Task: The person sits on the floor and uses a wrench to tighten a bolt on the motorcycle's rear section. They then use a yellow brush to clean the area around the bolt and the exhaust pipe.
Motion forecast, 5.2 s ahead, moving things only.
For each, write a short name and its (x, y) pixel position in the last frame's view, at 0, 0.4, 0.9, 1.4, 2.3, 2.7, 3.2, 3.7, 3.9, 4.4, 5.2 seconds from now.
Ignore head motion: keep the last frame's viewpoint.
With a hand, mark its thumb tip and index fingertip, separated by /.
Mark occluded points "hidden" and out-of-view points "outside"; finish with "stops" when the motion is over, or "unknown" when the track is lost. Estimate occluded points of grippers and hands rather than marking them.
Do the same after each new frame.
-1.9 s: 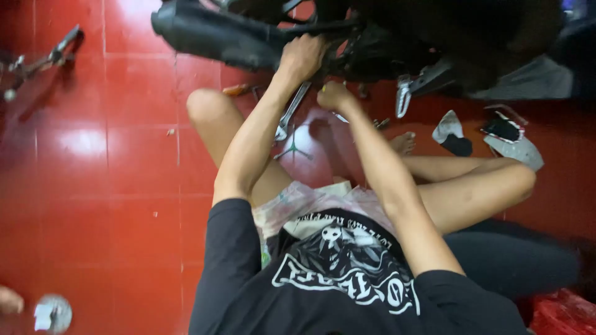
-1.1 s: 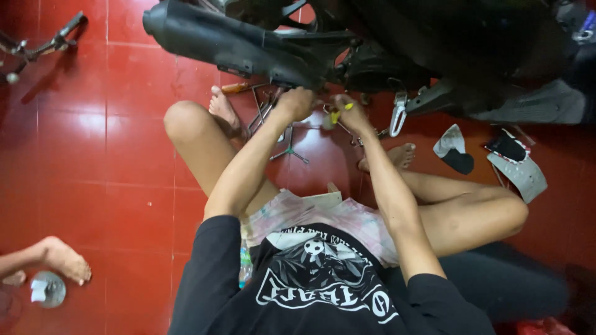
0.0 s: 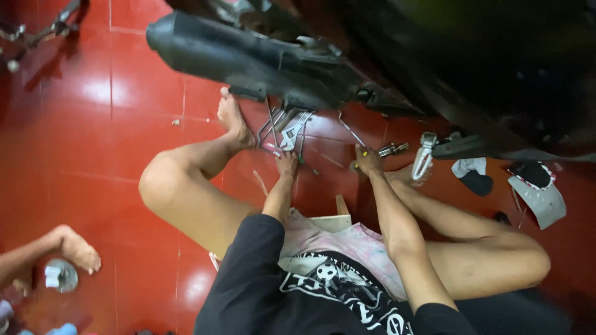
yellow paint brush: (361, 157) (346, 190) stops
folding hex key multi-tool: (392, 149) (392, 149) (380, 156) (381, 146) (347, 141) (347, 138) (350, 143) (357, 147) (356, 146) (364, 164) (359, 168)
small silver metal bracket with bolt: hidden hidden hidden hidden hidden hidden hidden (341, 126) (340, 122) (340, 137) (353, 140)
left hand: (293, 156)/(293, 155) (301, 166)/(299, 159) (296, 171)/(295, 168) (298, 169)/(296, 165) (341, 113)/(334, 108) (338, 106)/(345, 95) (336, 110)/(345, 96) (339, 121)/(333, 120) (337, 113)/(336, 118) (338, 129)/(340, 134) (349, 137)/(354, 132)
right hand: (356, 144)/(362, 152) (374, 148)/(379, 146) (365, 151)/(376, 153) (374, 146)/(368, 147) (331, 139)/(339, 124) (337, 131)/(338, 122) (363, 119)/(344, 139) (379, 125)/(354, 139) (375, 125)/(357, 133) (374, 141)/(360, 131) (354, 158)/(363, 141)

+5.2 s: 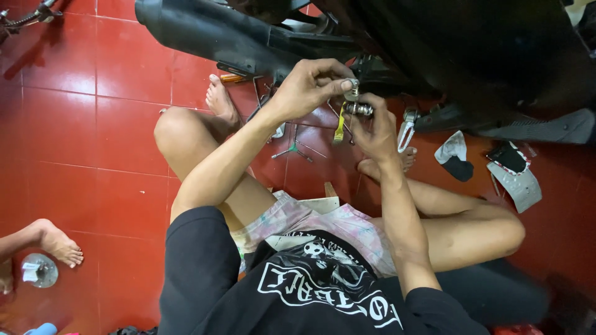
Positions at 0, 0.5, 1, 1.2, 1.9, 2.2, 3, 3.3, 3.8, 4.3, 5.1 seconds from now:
folding hex key multi-tool: (359, 110) (355, 112) (362, 133) (366, 120) (360, 117) (355, 122) (361, 114) (355, 107) (371, 120) (374, 125) (396, 115)
small silver metal bracket with bolt: (351, 89) (351, 85) (353, 99) (352, 96) (344, 87) (345, 87) (346, 87) (340, 80) (340, 99) (349, 104) (365, 90)
left hand: (347, 86)/(352, 82) (346, 81)/(357, 76) (345, 91)/(358, 92) (347, 86)/(356, 79) (343, 82)/(353, 70) (346, 85)/(350, 78) (343, 79)/(348, 74) (341, 69)/(347, 72) (327, 89)/(351, 70) (335, 104)/(354, 101) (347, 89)/(364, 54)
right hand: (350, 118)/(360, 98) (359, 122)/(359, 97) (373, 129)/(358, 119) (361, 123)/(358, 120) (334, 135)/(359, 96) (338, 141)/(356, 93) (349, 115)/(365, 84) (354, 116)/(359, 91) (358, 128)/(358, 113) (362, 130)/(363, 111) (384, 118)/(387, 101)

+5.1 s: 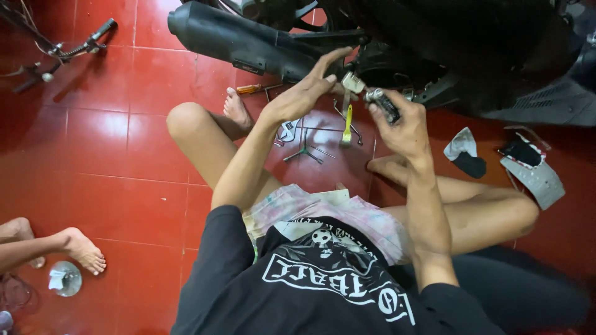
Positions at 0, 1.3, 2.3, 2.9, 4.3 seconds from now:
folding hex key multi-tool: (384, 104) (378, 127) (396, 135) (368, 110) (341, 113)
small silver metal bracket with bolt: (353, 84) (343, 109) (360, 112) (343, 82) (329, 88)
left hand: (334, 80)/(349, 51) (335, 85)/(348, 54) (355, 123)/(362, 105) (339, 92)/(344, 76) (324, 89)/(330, 78)
right hand: (373, 109)/(374, 92) (368, 135)/(363, 113) (383, 132)/(387, 118) (360, 113)/(365, 94) (347, 102)/(338, 112)

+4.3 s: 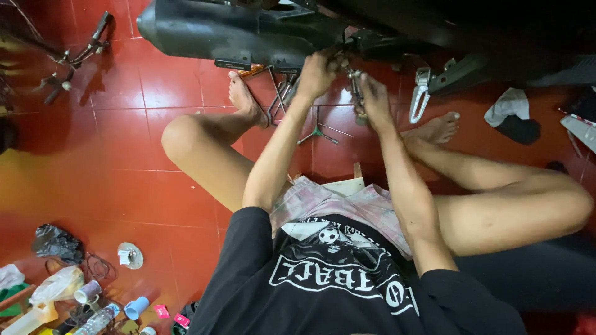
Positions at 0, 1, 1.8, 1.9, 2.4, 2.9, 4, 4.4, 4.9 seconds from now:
folding hex key multi-tool: (357, 90) (358, 78) (353, 73) (354, 72) (350, 75) (348, 76) (355, 85) (354, 94) (359, 110)
small silver metal bracket with bolt: (341, 61) (337, 58) (338, 57) (339, 56) (339, 58) (338, 60) (339, 69) (345, 75) (350, 80)
left hand: (335, 64)/(341, 49) (330, 59)/(334, 52) (328, 59)/(334, 46) (330, 57)/(335, 43) (328, 60)/(331, 49) (331, 58)/(333, 50) (339, 70)/(342, 66) (341, 77)/(349, 66) (345, 74)/(353, 64)
right hand: (363, 77)/(353, 89) (342, 75)/(347, 72) (349, 69)/(346, 80) (346, 68)/(348, 55) (340, 71)/(341, 81) (337, 75)/(341, 63) (345, 83)/(338, 76) (346, 89)/(342, 81) (356, 93)/(350, 89)

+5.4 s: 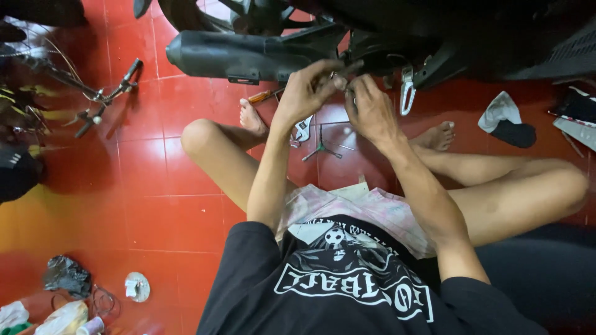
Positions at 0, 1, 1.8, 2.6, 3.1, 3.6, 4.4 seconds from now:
folding hex key multi-tool: (354, 97) (361, 108) (376, 90) (354, 88) (352, 87) (355, 84) (356, 84)
small silver metal bracket with bolt: (339, 81) (334, 98) (352, 78) (337, 77) (336, 78) (333, 77) hidden
left hand: (339, 85)/(341, 68) (331, 69)/(333, 34) (342, 72)/(353, 64) (333, 78)/(330, 69) (332, 73)/(333, 68) (332, 69)/(330, 68) (334, 81)/(324, 77)
right hand: (350, 97)/(351, 88) (353, 103)/(354, 99) (371, 84)/(370, 78) (349, 84)/(346, 80) (345, 84)/(343, 77) stops

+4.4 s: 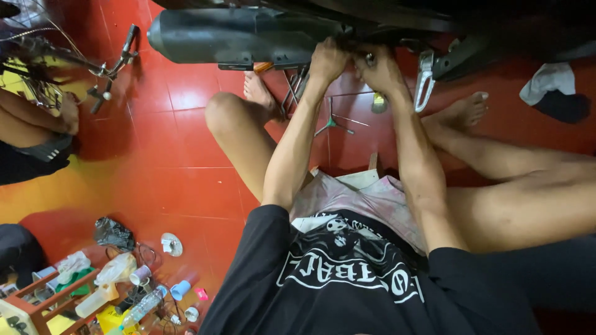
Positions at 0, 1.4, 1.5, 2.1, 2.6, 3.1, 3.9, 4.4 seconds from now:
folding hex key multi-tool: (370, 59) (360, 68) (360, 66) (366, 59) (392, 63) (381, 111) (377, 88) (371, 89)
small silver metal bracket with bolt: hidden hidden hidden hidden hidden hidden (362, 70) (349, 77)
left hand: (347, 50)/(337, 45) (345, 53)/(335, 61) (344, 57)/(338, 65) (351, 42)/(349, 41) (345, 30)/(349, 48) (353, 52)/(345, 45) (348, 38)/(349, 52) (346, 76)/(345, 76)
right hand: (357, 58)/(351, 51) (357, 65)/(354, 55) (358, 62)/(355, 53) (368, 60)/(370, 61) (352, 46)/(354, 33) (380, 102)/(379, 99) (368, 81)/(365, 79) (358, 88)/(361, 74)

